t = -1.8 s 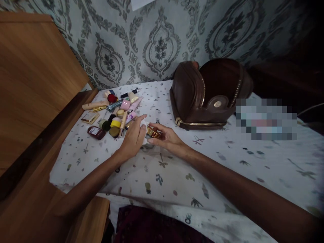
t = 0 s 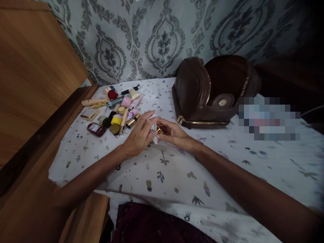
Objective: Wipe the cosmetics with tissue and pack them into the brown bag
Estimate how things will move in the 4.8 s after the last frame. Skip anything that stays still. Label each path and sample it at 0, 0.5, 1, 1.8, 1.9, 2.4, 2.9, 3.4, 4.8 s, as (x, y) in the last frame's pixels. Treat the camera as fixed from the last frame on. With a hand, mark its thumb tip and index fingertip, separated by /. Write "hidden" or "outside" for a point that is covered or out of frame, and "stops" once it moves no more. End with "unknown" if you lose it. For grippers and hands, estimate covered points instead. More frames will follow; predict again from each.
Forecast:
frosted jar with gold lid: (158, 130) (151, 131) (151, 130) (152, 130) (152, 129) (152, 128) (155, 129) (153, 128) (156, 130)
crumpled white tissue: (154, 131) (140, 126) (141, 132) (149, 133) (148, 133) (149, 134) (152, 132) (144, 133) (152, 135)
left hand: (157, 131)/(160, 119) (140, 131)/(143, 120) (139, 135)/(144, 132) (146, 139)/(152, 135) (146, 141)/(153, 137) (147, 142)/(155, 138) (150, 141)/(158, 137) (142, 136)/(149, 132) (148, 140)/(156, 137)
right hand: (155, 137)/(149, 123) (155, 135)/(150, 122) (154, 134)/(153, 125) (154, 137)/(151, 124) (153, 137)/(152, 124) (152, 132)/(157, 127) (156, 125)/(154, 125) (156, 127)/(158, 123) (156, 122)/(164, 129)

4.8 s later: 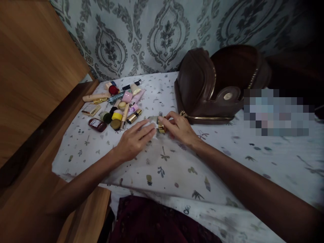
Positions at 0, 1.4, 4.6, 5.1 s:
crumpled white tissue: (152, 130) (148, 113) (147, 133) (146, 133)
left hand: (148, 135)/(157, 132) (147, 116)/(148, 116) (146, 125)/(143, 126) (146, 128)/(142, 127)
right hand: (157, 117)/(165, 124) (168, 113)/(162, 113) (196, 82)/(200, 79) unknown

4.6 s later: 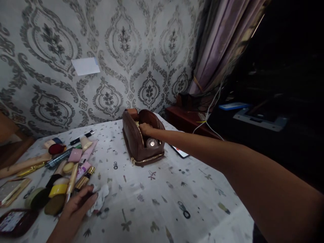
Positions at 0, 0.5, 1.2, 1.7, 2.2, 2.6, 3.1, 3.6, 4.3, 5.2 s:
crumpled white tissue: (99, 199) (98, 199) (99, 200) (95, 203) (94, 202) (90, 210) (88, 213) (91, 211) (94, 210) (72, 182)
left hand: (96, 192)/(95, 189) (97, 193)/(94, 190) (96, 194)/(96, 192) (98, 193)/(96, 196) (94, 196)/(93, 198) (90, 205)/(90, 203) (88, 208)/(90, 204) (90, 207)/(90, 204) (97, 204)/(95, 203) (69, 181)/(70, 181)

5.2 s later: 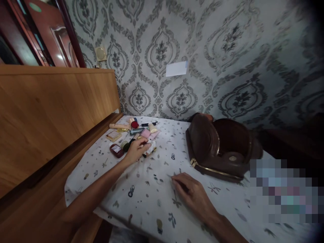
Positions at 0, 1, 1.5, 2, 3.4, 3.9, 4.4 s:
crumpled white tissue: (151, 147) (131, 118) (129, 118) (127, 118) (170, 176) (167, 170) (168, 171)
round pink compact with rose-gold rim: (132, 119) (132, 119) (130, 118) (129, 116) (176, 175) stops
left hand: (151, 145)/(149, 146) (132, 117)/(132, 114) unknown

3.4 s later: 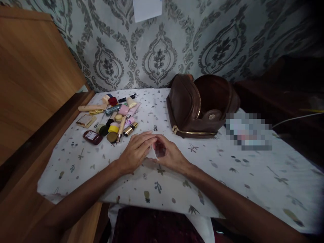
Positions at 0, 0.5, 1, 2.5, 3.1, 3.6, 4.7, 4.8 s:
crumpled white tissue: (151, 152) (148, 146) (149, 147) (138, 144) (138, 138) (140, 139) (157, 145) (158, 145)
round pink compact with rose-gold rim: (158, 148) (157, 147) (158, 149) (150, 139) (148, 147) (149, 151) (158, 144) (160, 143)
left hand: (150, 148)/(159, 140) (150, 145)/(152, 133) (149, 148)/(156, 140) (138, 130)/(145, 134) (143, 135)/(146, 137) (146, 138)/(145, 143) (154, 152)/(163, 146) (152, 150)/(160, 142)
right hand: (150, 155)/(151, 139) (148, 160)/(150, 136) (147, 158)/(148, 140) (154, 143)/(153, 134) (147, 160)/(148, 134) (145, 166)/(146, 138) (150, 155)/(153, 134) (150, 153)/(153, 134)

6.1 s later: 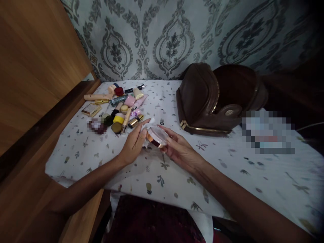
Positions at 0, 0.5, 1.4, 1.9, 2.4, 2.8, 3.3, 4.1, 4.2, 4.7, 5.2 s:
crumpled white tissue: (149, 126) (153, 134) (151, 139) (158, 141) (157, 140) (151, 132) (157, 135) (145, 132) (145, 132) (157, 134) (154, 132)
round pink compact with rose-gold rim: (157, 137) (155, 140) (158, 142) (166, 134) (163, 139) (161, 135) (164, 135) (162, 133) (161, 133) (165, 134) (165, 135)
left hand: (146, 128)/(152, 119) (161, 149)/(156, 123) (161, 153)/(160, 126) (161, 152)/(172, 147) (154, 147)/(162, 138) (152, 137)/(156, 126) (154, 143)/(162, 127) (147, 128)/(149, 118) (147, 128)/(149, 118) (152, 137)/(160, 126) (152, 136)/(156, 123)
right hand: (165, 137)/(158, 128) (158, 143)/(156, 135) (166, 133)/(157, 135) (172, 125)/(159, 127) (168, 133)/(158, 133) (164, 143)/(162, 127) (157, 147)/(162, 126) (164, 140)/(161, 127) (164, 139)/(162, 126) (166, 139)/(159, 128) (167, 137)/(156, 128)

